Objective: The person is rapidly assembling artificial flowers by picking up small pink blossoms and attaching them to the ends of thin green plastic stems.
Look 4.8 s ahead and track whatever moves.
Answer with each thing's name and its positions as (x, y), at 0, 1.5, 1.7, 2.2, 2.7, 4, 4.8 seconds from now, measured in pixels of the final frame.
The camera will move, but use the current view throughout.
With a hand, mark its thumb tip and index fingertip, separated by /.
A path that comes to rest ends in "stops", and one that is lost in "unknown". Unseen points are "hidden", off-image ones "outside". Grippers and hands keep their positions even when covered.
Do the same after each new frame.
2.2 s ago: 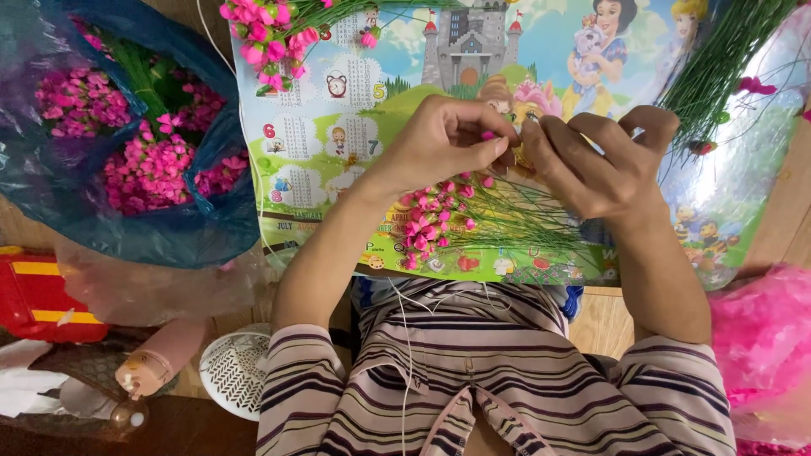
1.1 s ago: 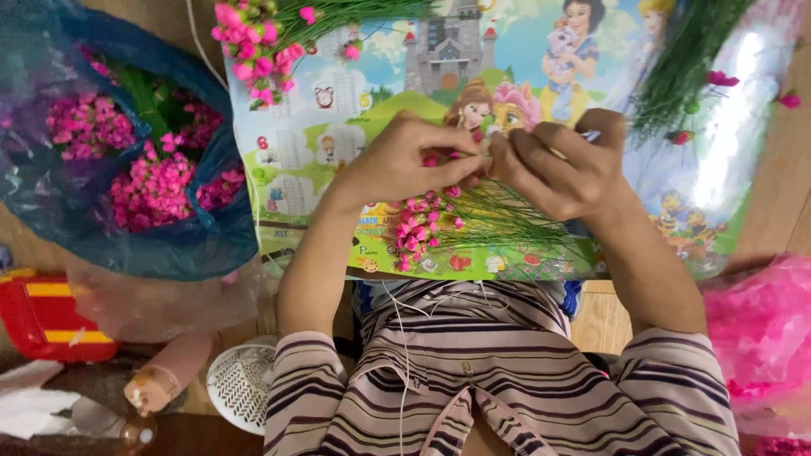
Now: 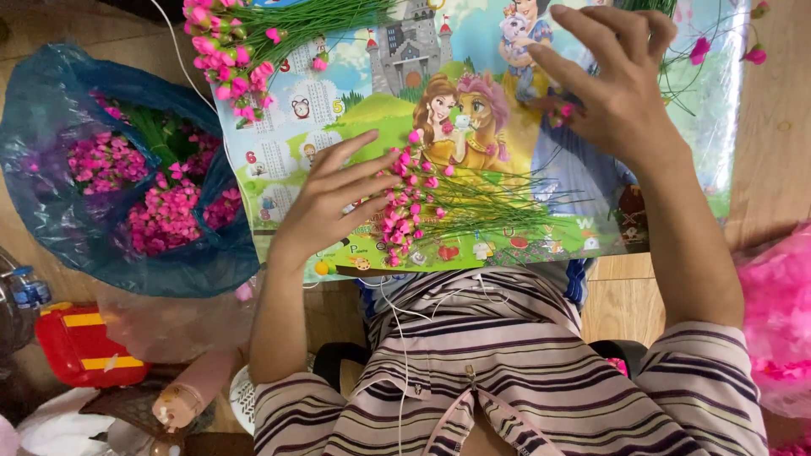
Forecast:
magenta blossom on green stem: (565, 111) (453, 122) (454, 125) (456, 131) hidden hidden hidden
left hand: (390, 202)/(400, 176) (454, 133)/(457, 113) (451, 135)/(458, 117) (452, 132)/(461, 144) (448, 123)/(454, 129) (445, 119)/(460, 139) (431, 120)/(442, 145)
right hand: (532, 72)/(536, 55) (487, 109)/(486, 115) (482, 125)/(484, 125) (479, 132)/(482, 129) (480, 123)/(480, 127) (474, 139)/(474, 141) (476, 135)/(469, 146)

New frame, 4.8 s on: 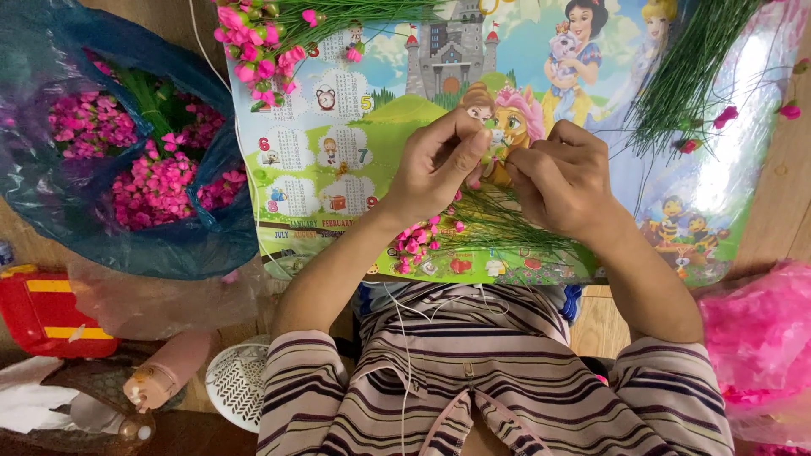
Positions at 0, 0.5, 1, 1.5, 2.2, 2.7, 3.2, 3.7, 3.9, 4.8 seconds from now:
left hand: (478, 137)/(482, 163) (497, 152)/(486, 174) (496, 150)/(479, 170) (496, 150)/(482, 163) (500, 161)/(483, 177) (495, 151)/(483, 167) (507, 157)/(494, 174) (501, 154)/(494, 183) (503, 162)/(499, 188) (502, 167)/(500, 189)
right hand: (518, 156)/(508, 166) (501, 167)/(503, 157) (504, 162)/(502, 158) (504, 154)/(496, 151) (504, 161)/(502, 171) (501, 154)/(503, 159) (504, 162)/(501, 156) (503, 167)/(506, 159) (504, 159)/(504, 163) (497, 181)/(506, 176)

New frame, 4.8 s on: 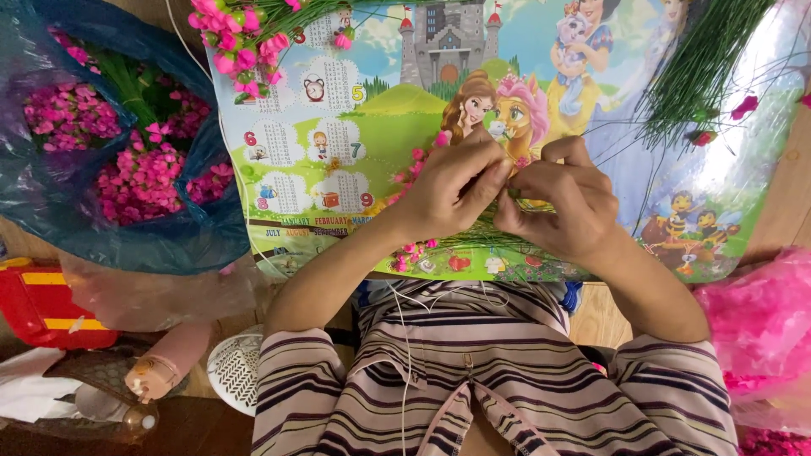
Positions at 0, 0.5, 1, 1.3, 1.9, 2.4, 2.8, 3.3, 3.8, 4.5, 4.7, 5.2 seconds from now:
magenta blossom on green stem: hidden (488, 157) (498, 160) (495, 163) (481, 176) (484, 167) (487, 176) (492, 188) (496, 200) (482, 199) (463, 177) (490, 203)
left hand: (505, 167)/(502, 189) (475, 138)/(492, 163) (509, 166)/(525, 144) (510, 172)/(515, 161) (496, 194)/(489, 199) (502, 185)/(521, 154) (476, 158)/(510, 147) (447, 195)/(470, 192) (435, 203)/(443, 182) (463, 208)/(470, 197) (454, 198)/(456, 180) (479, 215)/(485, 193)
right hand: (499, 181)/(508, 176) (524, 162)/(519, 155) (535, 149)/(526, 145) (560, 141)/(533, 156) (560, 153)/(522, 173) (571, 148)/(530, 166) (553, 135)/(524, 154) (564, 192)/(532, 196) (600, 193)/(562, 205) (604, 192)/(560, 199) (592, 179)/(564, 192) (533, 201)/(542, 211)

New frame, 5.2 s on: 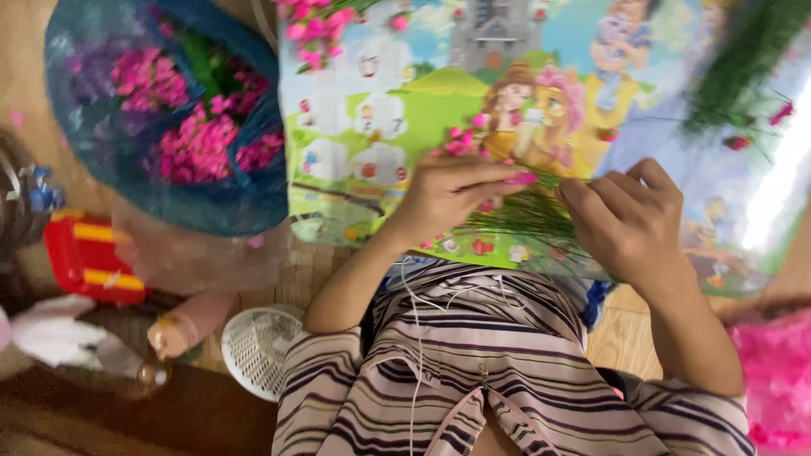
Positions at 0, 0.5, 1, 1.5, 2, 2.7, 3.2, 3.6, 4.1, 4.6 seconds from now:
magenta blossom on green stem: (521, 179) (493, 187) (374, 194) hidden hidden hidden hidden hidden hidden hidden
red-pink bud on green stem: (607, 134) (607, 134) (607, 134) (607, 134) (607, 134) (557, 96) (549, 102) (547, 109) hidden hidden
left hand: (509, 192)/(517, 167) (477, 205)/(489, 188) (375, 203)/(370, 195) (294, 256)/(287, 249) (243, 245)/(227, 241) (548, 113)/(559, 61) (546, 106)/(558, 87) (543, 109)/(541, 114) (542, 98)/(531, 108) (535, 96)/(526, 109)
right hand: (563, 182)/(571, 192) (537, 198)/(540, 212) (603, 223)/(561, 226) (679, 166)/(668, 193) (736, 136)/(727, 125) (579, 64)/(585, 80) (580, 85)/(579, 93) (571, 99)/(566, 107) (564, 101)/(560, 109) (551, 113)/(546, 112)

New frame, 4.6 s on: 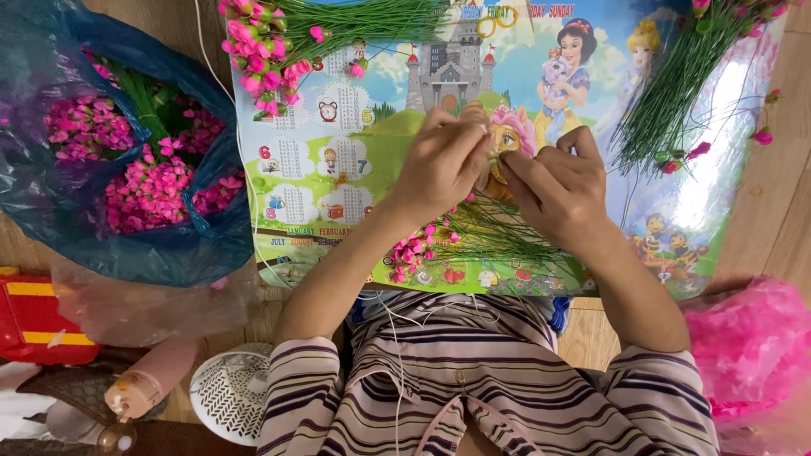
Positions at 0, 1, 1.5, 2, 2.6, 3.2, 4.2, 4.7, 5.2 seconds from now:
red-pink bud on green stem: hidden (487, 160) (485, 175) (487, 171) (503, 180) (499, 180) (442, 159) (442, 159) hidden
left hand: (491, 143)/(483, 153) (500, 166)/(516, 153) (496, 182)/(511, 172) (499, 177)/(523, 151) (495, 198)/(531, 160) (490, 184)/(508, 182) (416, 216)/(441, 216) (430, 208)/(442, 197) (485, 136)/(503, 116)
right hand: (507, 158)/(503, 157) (529, 145)/(527, 149) (523, 153)/(525, 162) (525, 159)/(519, 172) (535, 165)/(514, 189) (548, 161)/(514, 175) (610, 200)/(589, 215) unknown

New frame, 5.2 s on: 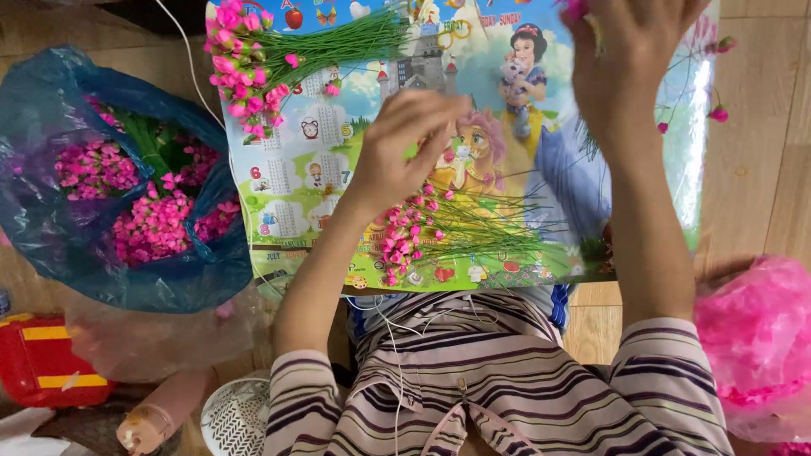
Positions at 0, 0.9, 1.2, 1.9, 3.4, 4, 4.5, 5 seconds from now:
loose-petaled magenta flower on green stem: hidden (442, 101) (453, 101) (445, 98) (472, 108) (544, 40) (533, 37) (533, 37)
small pink blossom: hidden hidden hidden hidden (442, 117) (247, 48) (434, 144) (458, 160)
left hand: (452, 131)/(464, 109) (432, 112)/(434, 96) (435, 119)/(436, 93) (426, 107)/(426, 86) (440, 126)/(442, 112) (267, 68)/(255, 45) (431, 153)/(432, 143) (461, 169)/(459, 156)

